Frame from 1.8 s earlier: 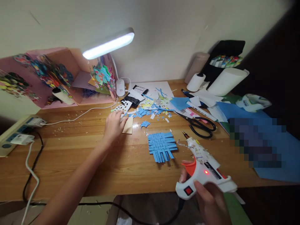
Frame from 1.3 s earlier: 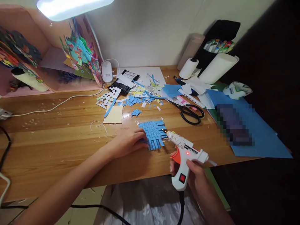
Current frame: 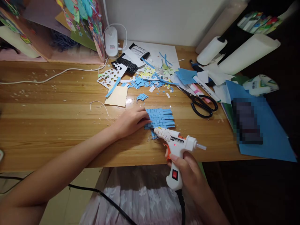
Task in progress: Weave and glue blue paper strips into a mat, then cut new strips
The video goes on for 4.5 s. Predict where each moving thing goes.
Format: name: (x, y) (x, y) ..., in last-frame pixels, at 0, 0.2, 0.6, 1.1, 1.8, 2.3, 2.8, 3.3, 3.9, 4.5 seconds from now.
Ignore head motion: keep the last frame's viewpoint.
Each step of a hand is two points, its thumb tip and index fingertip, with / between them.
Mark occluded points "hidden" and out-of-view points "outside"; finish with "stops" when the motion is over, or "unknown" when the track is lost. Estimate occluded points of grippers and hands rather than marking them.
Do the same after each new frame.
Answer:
white hot glue gun: (176, 142) (176, 143) (175, 143) (188, 145) (209, 149) (205, 150) (200, 150) (185, 146) (182, 144) (208, 148)
left hand: (151, 121)/(148, 122) (151, 121)/(147, 122) (150, 121)/(147, 122) (151, 124)/(148, 125) (151, 129)/(147, 129) (158, 138)/(153, 127) (157, 124)/(154, 125) (155, 118)/(153, 120) (155, 119)/(153, 121) (155, 126)/(153, 127)

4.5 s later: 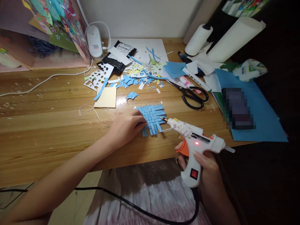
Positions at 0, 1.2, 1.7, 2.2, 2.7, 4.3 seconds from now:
white hot glue gun: (197, 140) (197, 141) (177, 139) (178, 139) (198, 144) (189, 139)
left hand: (146, 124)/(145, 125) (150, 120)/(149, 119) (150, 119)/(149, 119) (150, 119)/(149, 120) (152, 123)/(150, 125) (158, 119)/(156, 120)
right hand: (189, 149)/(179, 146) (188, 149)/(177, 148) (173, 147)/(168, 150) (175, 147)/(169, 154) (190, 152)/(181, 152) (185, 146)/(175, 149)

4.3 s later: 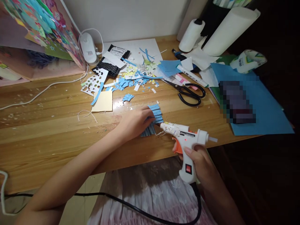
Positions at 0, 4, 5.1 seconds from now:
white hot glue gun: (186, 137) (158, 146) (26, 128)
woven blue paper mat: (151, 117) (139, 119) (143, 122)
left hand: (154, 119)/(153, 120) (147, 170)/(146, 160) (24, 138)/(6, 138)
right hand: (181, 145)/(173, 148) (143, 170)/(137, 143) (155, 146)/(144, 128)

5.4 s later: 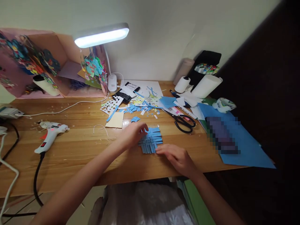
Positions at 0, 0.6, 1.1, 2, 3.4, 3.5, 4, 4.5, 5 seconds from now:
woven blue paper mat: (151, 139) (150, 139) (150, 140) (150, 140) (151, 120) (151, 122) (150, 123) (150, 123) (156, 126)
left hand: (146, 133)/(147, 133) (147, 137)/(147, 133) (148, 137)/(147, 133) (147, 136)/(147, 134) (144, 126)/(145, 125) (144, 126)/(145, 126) (143, 125)/(144, 125) (144, 124)/(144, 124) (139, 116)/(146, 122)
right hand: (162, 154)/(153, 151) (158, 157)/(147, 149) (162, 157)/(153, 145) (166, 153)/(157, 146) (151, 126)/(153, 122) (152, 125)/(154, 124) (155, 124)/(155, 123) (155, 123)/(153, 124) (163, 127)/(160, 125)

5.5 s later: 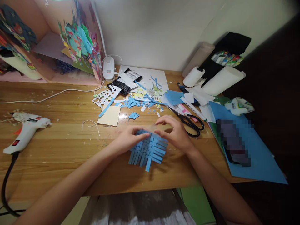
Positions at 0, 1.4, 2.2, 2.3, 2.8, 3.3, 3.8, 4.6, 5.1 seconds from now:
woven blue paper mat: (148, 149) (147, 151) (147, 149) (147, 147) (147, 148) (147, 148) (148, 153) (151, 131) (149, 131)
left hand: (151, 134)/(151, 135) (150, 137)/(151, 135) (149, 134)/(148, 133) (149, 134)/(148, 133) (148, 134)/(148, 133) (151, 135)/(149, 133) (151, 137)/(151, 128) (38, 146)/(15, 142) (27, 145)/(13, 150)
right hand: (156, 131)/(157, 125) (173, 117)/(175, 116) (262, 96)/(261, 95) unknown

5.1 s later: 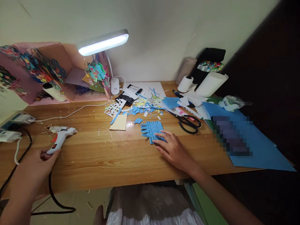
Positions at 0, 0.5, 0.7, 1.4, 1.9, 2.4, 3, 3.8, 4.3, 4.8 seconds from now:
white hot glue gun: (62, 133) (173, 138) (194, 141) (186, 145) (182, 130) (175, 129) (172, 129) stops
left hand: (61, 149)/(51, 154) (162, 171)/(158, 172) (165, 154)/(163, 150) (154, 132)/(151, 134) (151, 134)/(150, 136) (145, 142)/(149, 137) (145, 141)/(148, 139) (142, 137)/(145, 140) (141, 138)/(142, 140) (146, 140)/(146, 139)
right hand: (159, 147)/(153, 142) (165, 157)/(153, 146) (181, 150)/(176, 140) (178, 152)/(173, 149) (175, 136)/(171, 132) (167, 136)/(163, 133) (166, 137)/(162, 134) stops

